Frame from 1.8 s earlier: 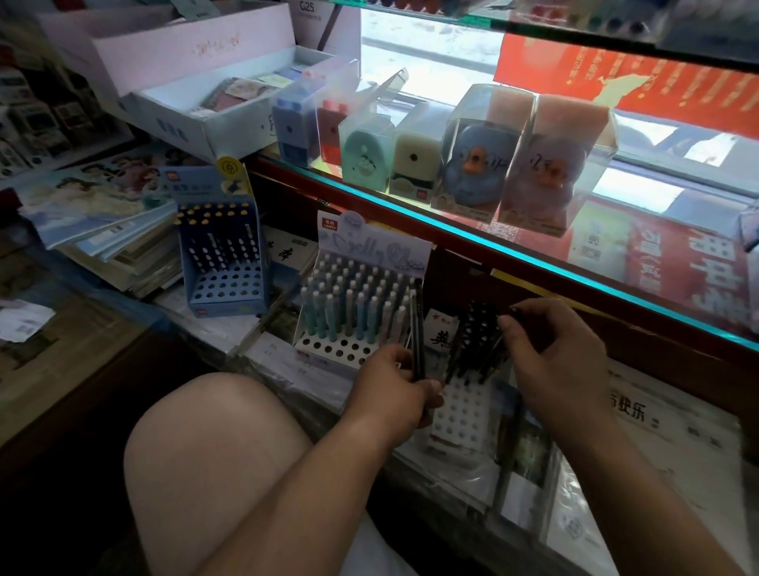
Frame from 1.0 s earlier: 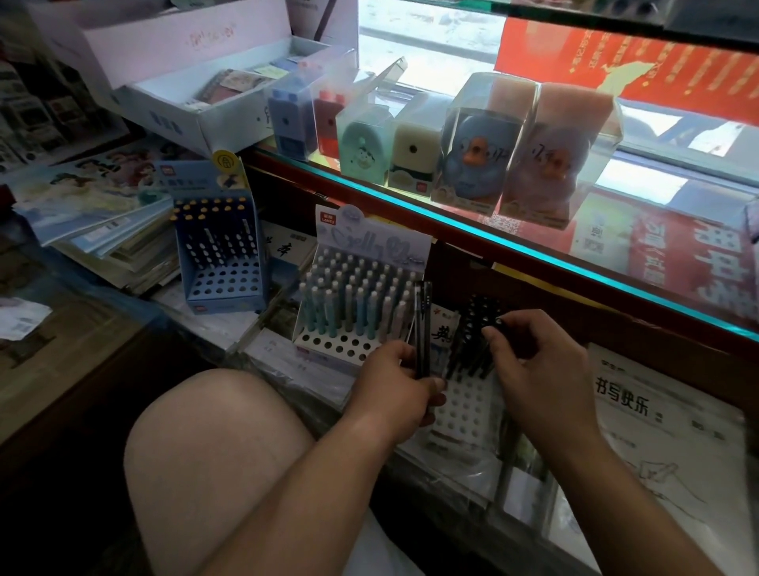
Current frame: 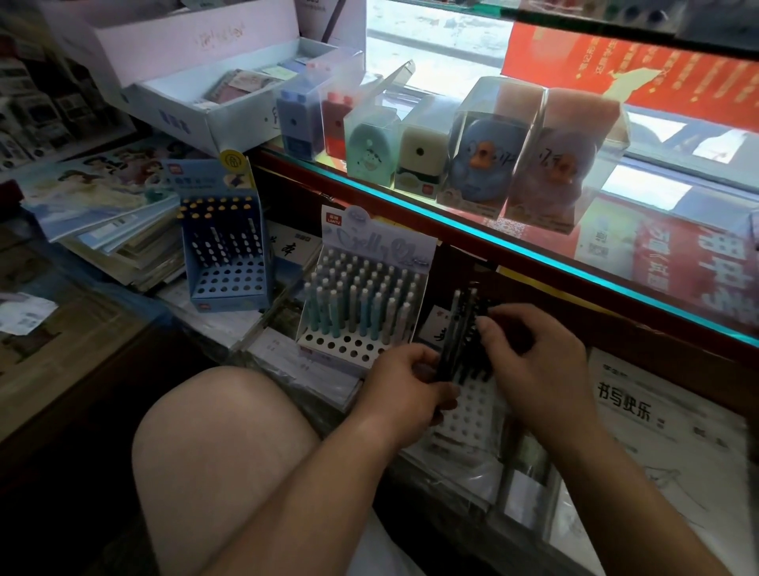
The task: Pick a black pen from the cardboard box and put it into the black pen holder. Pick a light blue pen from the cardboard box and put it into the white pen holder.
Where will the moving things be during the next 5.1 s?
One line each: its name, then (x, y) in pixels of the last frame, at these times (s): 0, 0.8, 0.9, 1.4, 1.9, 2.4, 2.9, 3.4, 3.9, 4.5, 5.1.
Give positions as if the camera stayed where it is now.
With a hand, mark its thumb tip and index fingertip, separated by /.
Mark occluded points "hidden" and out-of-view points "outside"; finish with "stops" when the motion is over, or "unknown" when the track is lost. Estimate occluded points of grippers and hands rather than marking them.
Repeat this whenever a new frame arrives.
black pen: (464, 331) (502, 348) (501, 349) hidden hidden hidden hidden hidden hidden hidden hidden
black pen: (449, 336) (437, 331) (439, 333) (449, 330) (502, 353) (504, 360) (498, 362) (496, 366) hidden hidden hidden
left hand: (457, 384)/(457, 369) (447, 372)/(444, 347) (447, 372)/(439, 343) (448, 369)/(447, 354) (462, 385)/(463, 361) (443, 398)/(447, 380) (443, 401)/(449, 383) (443, 400)/(446, 383) (421, 333)/(408, 313) outside outside
right hand: (483, 322)/(484, 309) (508, 337)/(510, 325) (507, 340)/(510, 327) (487, 355)/(492, 343) (534, 306)/(534, 297) (515, 338)/(509, 325) (506, 346)/(501, 332) (500, 360)/(506, 346) (472, 359)/(486, 329) (3, 352)/(10, 283) outside

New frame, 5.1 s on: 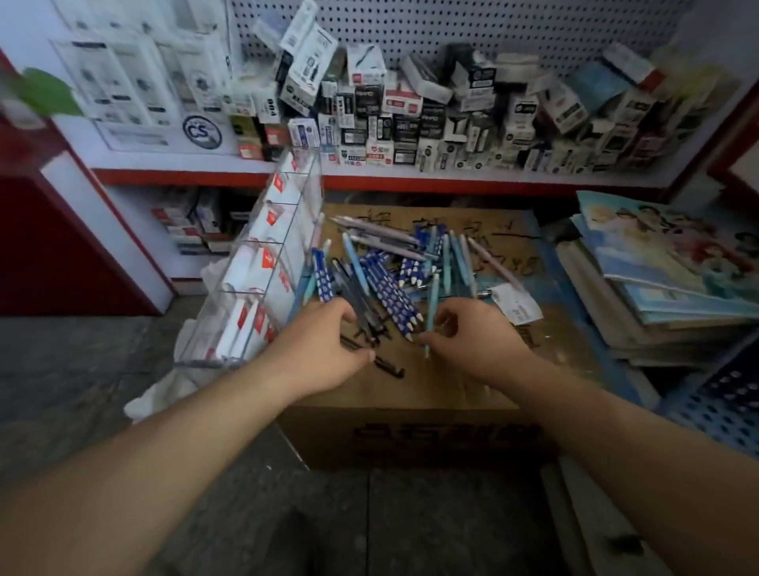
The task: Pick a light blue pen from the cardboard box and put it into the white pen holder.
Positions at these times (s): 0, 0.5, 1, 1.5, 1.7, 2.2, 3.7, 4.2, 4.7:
light teal pen: (432, 311) (430, 311) (376, 306) (372, 296) (379, 290) (388, 284) (378, 295) (374, 295) (382, 293)
light teal pen: (446, 264) (446, 264) (446, 264) (443, 261) (446, 260) (396, 284) (386, 292) (383, 294) (390, 292)
pale grey pen: (468, 266) (468, 266) (468, 266) (468, 266) (468, 266) (468, 266) (392, 295) (390, 298) (396, 299)
light blue pen: (459, 259) (459, 259) (459, 259) (459, 259) (459, 259) (459, 259) (458, 253) (461, 243) (406, 292)
left hand: (379, 353)/(357, 318) (374, 347)/(361, 329) (388, 313)/(397, 324) (386, 296)/(393, 304) (392, 293)/(398, 298) (407, 300)/(415, 294) (412, 311)/(407, 296) (407, 313)/(402, 298) (411, 311)/(413, 296)
right hand: (418, 333)/(437, 327) (421, 336)/(439, 317) (385, 338)/(391, 334) (429, 278)/(447, 267) (441, 276)/(453, 267) (409, 320)/(408, 313) (465, 261)/(468, 260) (467, 255)/(469, 251) (416, 327)/(415, 310)

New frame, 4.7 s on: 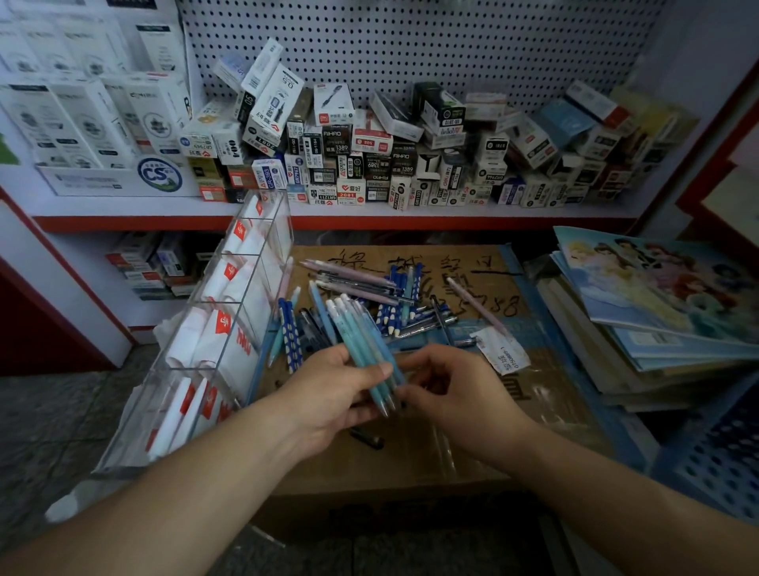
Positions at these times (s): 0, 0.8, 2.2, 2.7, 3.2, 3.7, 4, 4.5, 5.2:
light teal pen: (357, 354) (375, 360) outside outside outside outside outside outside outside
light teal pen: (366, 353) (387, 358) outside outside outside outside outside outside outside
pale grey pen: (375, 352) (392, 356) outside outside outside outside outside outside outside
light blue pen: (384, 349) (404, 361) outside outside outside outside outside outside outside
pale pink pen: (478, 305) (474, 301) outside outside outside outside outside hidden hidden
left hand: (390, 374)/(392, 355) (411, 389)/(406, 365) outside outside outside outside outside outside outside
right hand: (397, 393)/(394, 373) (483, 317)/(491, 311) outside outside outside outside outside outside outside

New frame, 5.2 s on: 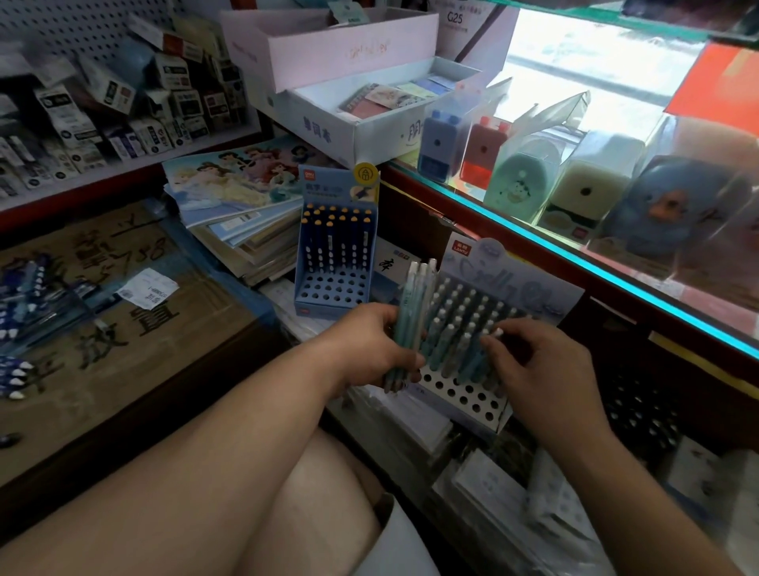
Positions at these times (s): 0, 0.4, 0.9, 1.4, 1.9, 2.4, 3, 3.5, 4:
light teal pen: (404, 318) (410, 318) (435, 339) (413, 325) (406, 325) (418, 328) (434, 336) (439, 328) (461, 340)
light teal pen: (413, 318) (418, 319) (447, 340) (422, 327) (422, 327) (434, 330) (491, 357) (503, 377) (495, 380)
pale grey pen: (421, 315) (428, 316) (462, 338) (499, 344) (494, 362) (483, 371) hidden hidden hidden
left hand: (420, 360)/(425, 332) (425, 362)/(431, 334) (437, 393)/(453, 367) (425, 372)/(435, 348) (427, 373)/(430, 344) (435, 377)/(443, 340) (438, 386)/(453, 364) (437, 376)/(432, 343) (444, 372)/(449, 353)
right hand: (485, 337)/(486, 328) (468, 342)/(474, 339) (488, 310)/(476, 304) (529, 316)/(527, 309) (502, 352)/(503, 334) (484, 360)/(489, 352) (533, 312)/(528, 305) (512, 363)/(507, 349) (500, 359)/(511, 347)

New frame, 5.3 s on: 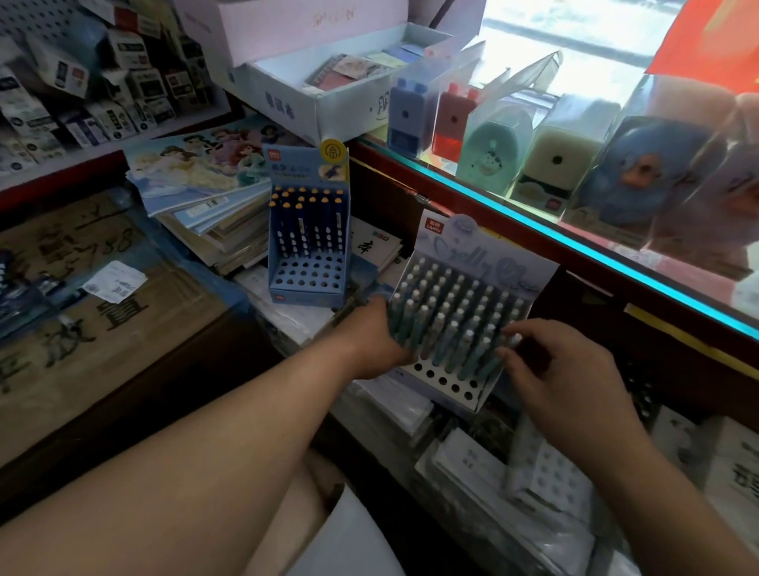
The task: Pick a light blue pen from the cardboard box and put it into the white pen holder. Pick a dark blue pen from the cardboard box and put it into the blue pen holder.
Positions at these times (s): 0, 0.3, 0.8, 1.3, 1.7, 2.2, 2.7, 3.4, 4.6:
white pen holder: (460, 314) (457, 312) (458, 312) (459, 314) (426, 321) hidden hidden hidden hidden
left hand: (420, 352)/(403, 339) (416, 372)/(398, 316) (422, 376)/(398, 311) (421, 344)/(395, 301) (226, 294)/(188, 237) outside outside outside outside
right hand: (499, 352)/(494, 332) (501, 355)/(496, 335) (497, 356)/(485, 345) (481, 358)/(496, 319) (268, 322)/(278, 247) outside/(4, 303) (25, 339)/(31, 314) outside outside

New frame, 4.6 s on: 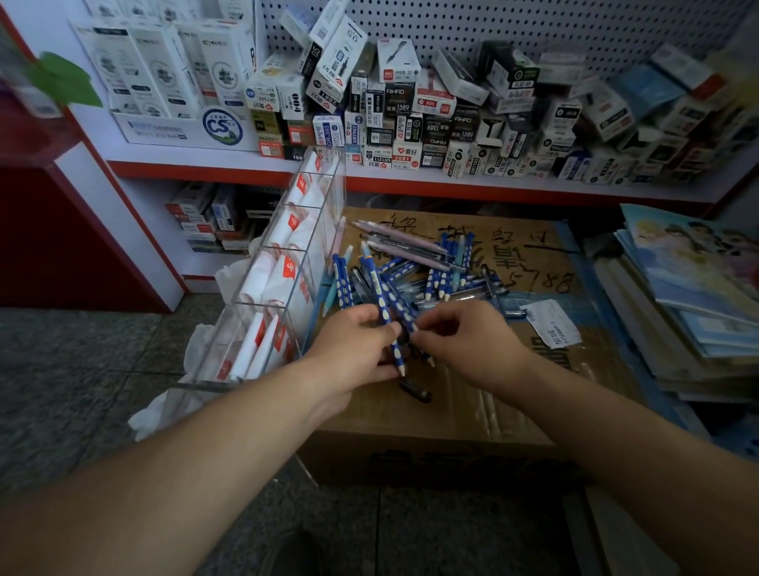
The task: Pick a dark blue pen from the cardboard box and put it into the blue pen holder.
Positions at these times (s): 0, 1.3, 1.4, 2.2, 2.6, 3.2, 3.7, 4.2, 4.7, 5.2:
bunch of dark blue spotted pens: (389, 311) (387, 321) (382, 326) (387, 323) (384, 326) (388, 331) (392, 328) (397, 328) (412, 325) (626, 341)
dark blue spotted pen: (433, 276) (433, 276) (433, 276) (433, 276) (433, 276) (433, 276) (436, 277) (437, 320) (467, 309) outside
left hand: (399, 328)/(404, 314) (405, 333)/(408, 323) (401, 336)/(406, 327) (404, 335)/(410, 323) (403, 335)/(405, 325) (408, 339)/(405, 323) (411, 336)/(409, 322) (416, 339)/(414, 325) (434, 341)/(433, 324) (666, 384)/(659, 361)
right hand: (412, 333)/(413, 333) (408, 347)/(406, 343) (409, 339)/(408, 346) (407, 340)/(408, 332) (411, 336)/(409, 339) (416, 299)/(439, 284) (429, 285)/(443, 301) (447, 351)/(467, 354) (464, 338)/(468, 341) outside

